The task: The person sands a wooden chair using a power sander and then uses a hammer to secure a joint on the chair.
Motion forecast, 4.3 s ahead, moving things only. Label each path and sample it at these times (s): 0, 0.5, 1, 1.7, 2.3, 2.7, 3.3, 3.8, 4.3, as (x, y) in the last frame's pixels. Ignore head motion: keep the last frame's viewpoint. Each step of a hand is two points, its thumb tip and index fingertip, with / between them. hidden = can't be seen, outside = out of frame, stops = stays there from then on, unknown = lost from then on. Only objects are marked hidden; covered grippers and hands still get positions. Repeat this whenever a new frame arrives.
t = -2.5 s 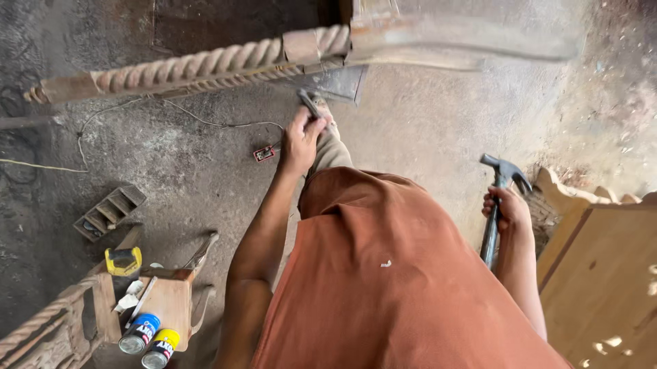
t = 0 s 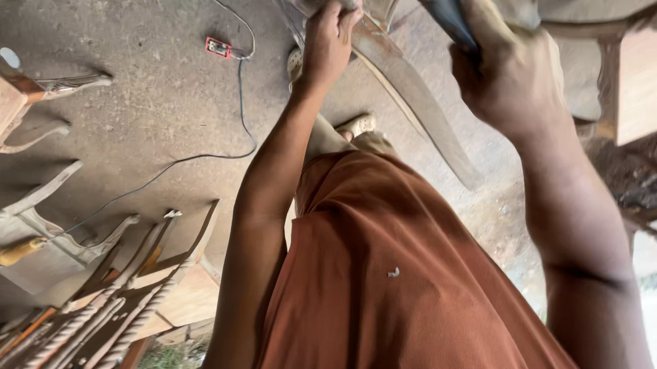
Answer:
black claw hammer: (454, 25) (478, 40) (430, 31) (472, 19) (454, 4) (483, 92) (496, 54) (501, 48) (512, 32)
small metal nail punch: hidden hidden hidden hidden hidden (354, 27) outside (357, 11) (372, 15)
left hand: (358, 10)/(356, 8) (361, 3)/outside unknown
right hand: (471, 38)/outside (480, 62)/(484, 25) (459, 39)/outside (474, 16)/outside (469, 33)/outside (471, 111)/(486, 82) (488, 78)/(504, 55) (487, 65)/(503, 24) (505, 13)/outside

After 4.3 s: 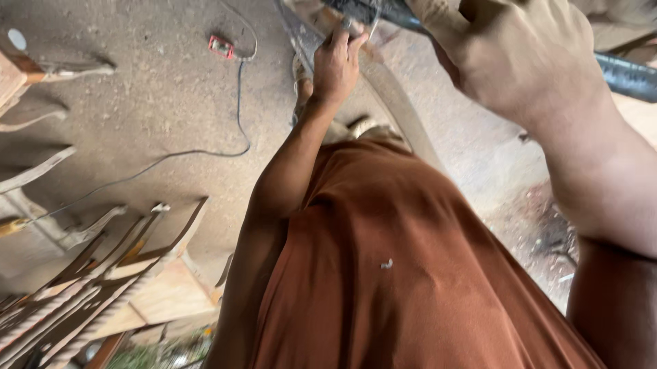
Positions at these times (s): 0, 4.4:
black claw hammer: (457, 31) outside
right hand: (452, 15)/outside (649, 29)/outside

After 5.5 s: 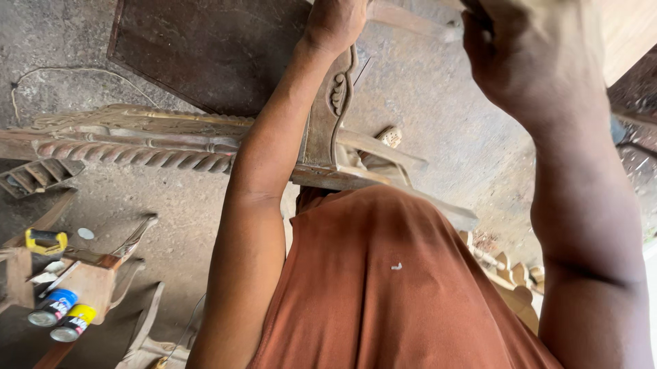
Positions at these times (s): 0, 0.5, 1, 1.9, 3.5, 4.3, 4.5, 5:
black claw hammer: (480, 12) (575, 22) (465, 139) (387, 194) (289, 214) (217, 190) stops
small metal nail punch: hidden hidden hidden (305, 168) (303, 220) (241, 154) stops
yellow corded power sander: (159, 364) (159, 364) (159, 364) (159, 364) (159, 364) (159, 364) outside outside
right hand: (494, 6)/(482, 12) (549, 70)/(569, 9) (465, 151)/(480, 111) (419, 169)/(409, 140) (306, 199)/(305, 195) (361, 183)/(358, 167) (378, 179)/(385, 168) (344, 172)/(340, 158)

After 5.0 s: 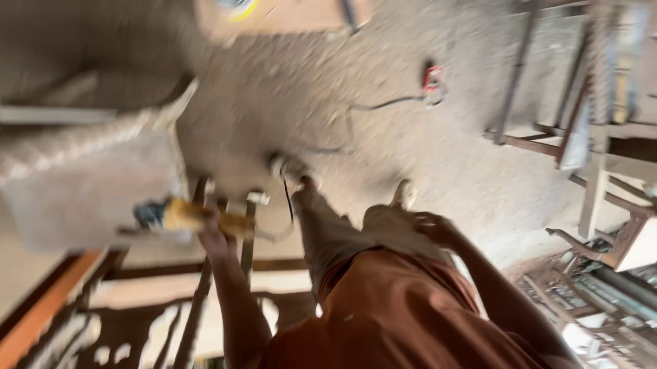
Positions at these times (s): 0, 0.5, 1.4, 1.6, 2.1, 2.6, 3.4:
yellow corded power sander: (191, 215) outside outside outside outside outside outside
left hand: (218, 217)/(200, 209) (368, 333)/(376, 304) outside outside outside outside outside
right hand: (417, 228)/(417, 216) (417, 368)/(397, 316) outside outside outside outside outside

